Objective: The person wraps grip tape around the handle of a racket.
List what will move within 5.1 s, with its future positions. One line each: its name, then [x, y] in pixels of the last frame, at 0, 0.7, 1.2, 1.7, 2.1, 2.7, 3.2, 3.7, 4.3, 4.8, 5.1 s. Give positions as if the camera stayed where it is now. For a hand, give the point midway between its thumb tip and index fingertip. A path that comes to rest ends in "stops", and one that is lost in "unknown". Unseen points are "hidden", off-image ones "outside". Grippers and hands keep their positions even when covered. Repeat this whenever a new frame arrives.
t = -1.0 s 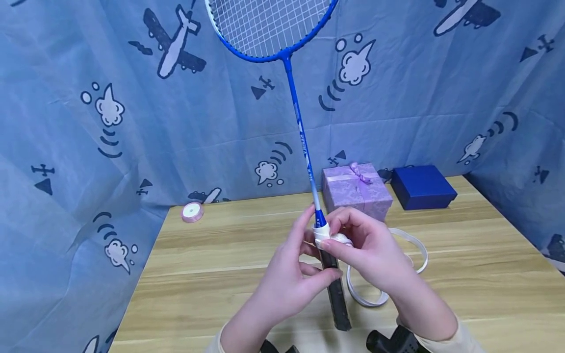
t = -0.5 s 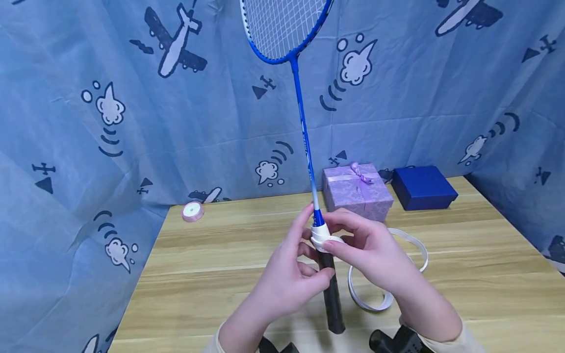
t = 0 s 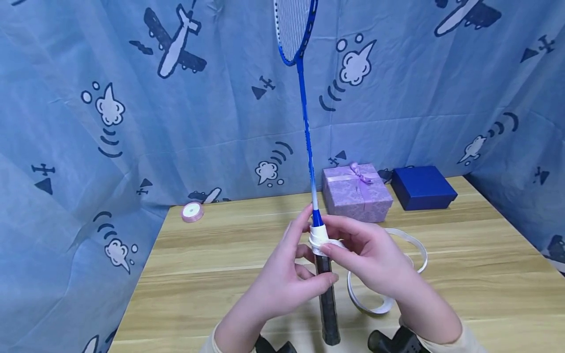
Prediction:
blue badminton racket: [309, 152] [306, 151] [303, 150] [299, 146] [297, 147] [311, 142] [306, 148] [302, 148] [305, 145] [296, 142] [300, 142]

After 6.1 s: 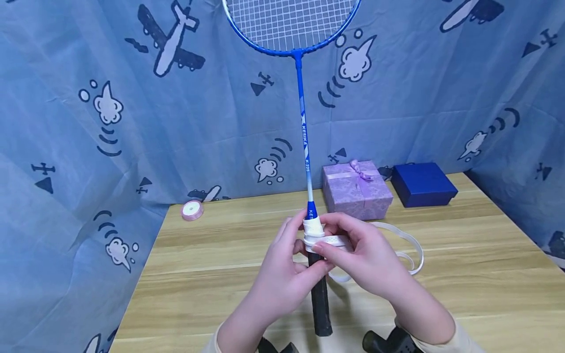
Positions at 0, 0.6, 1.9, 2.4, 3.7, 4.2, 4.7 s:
blue badminton racket: [305, 144] [299, 144] [304, 144] [293, 138] [285, 136] [291, 136] [294, 137]
right hand: [323, 235] [331, 248] [333, 240] [332, 240] [327, 231] [325, 227] [327, 233]

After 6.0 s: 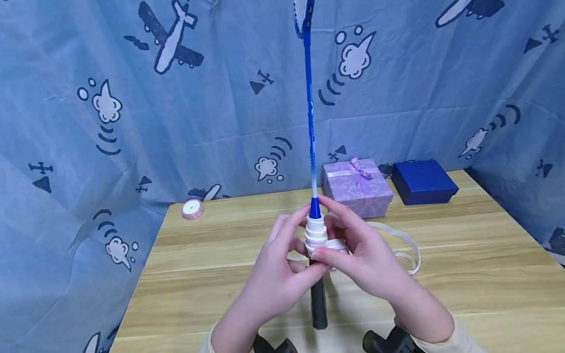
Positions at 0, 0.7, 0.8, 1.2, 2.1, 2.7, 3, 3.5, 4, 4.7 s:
blue badminton racket: [312, 129] [304, 133] [304, 134] [290, 132] [295, 133] [290, 132] [284, 132] [281, 132] [291, 133] [294, 130]

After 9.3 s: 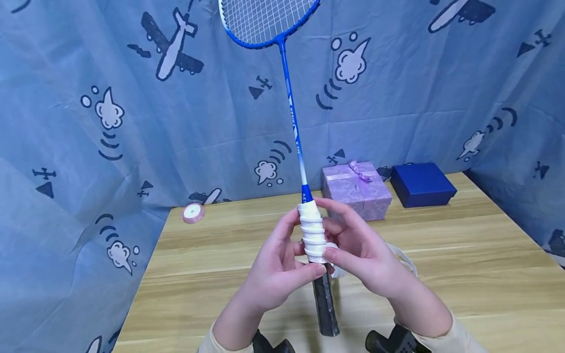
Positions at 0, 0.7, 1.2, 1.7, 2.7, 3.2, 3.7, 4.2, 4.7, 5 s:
blue badminton racket: [295, 126] [290, 124] [282, 123] [291, 124] [292, 122] [297, 120] [293, 122] [294, 120] [296, 120] [299, 116]
left hand: [327, 236] [331, 238] [330, 239] [330, 240] [329, 241] [335, 242] [335, 247] [333, 250] [333, 250] [331, 241]

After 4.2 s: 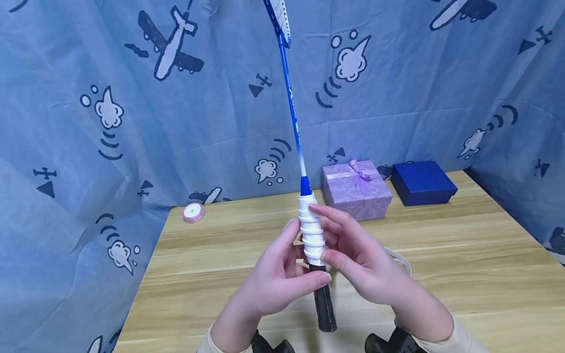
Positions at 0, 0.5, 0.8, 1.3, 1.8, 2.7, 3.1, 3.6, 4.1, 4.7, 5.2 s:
blue badminton racket: [294, 118] [296, 118] [299, 114] [290, 114] [287, 114] [291, 114] [286, 114] [283, 112] stops
left hand: [334, 248] [333, 247] [331, 239] [329, 237] [330, 239] [335, 241] [333, 245] [332, 243] [331, 246] [329, 240] [333, 249]

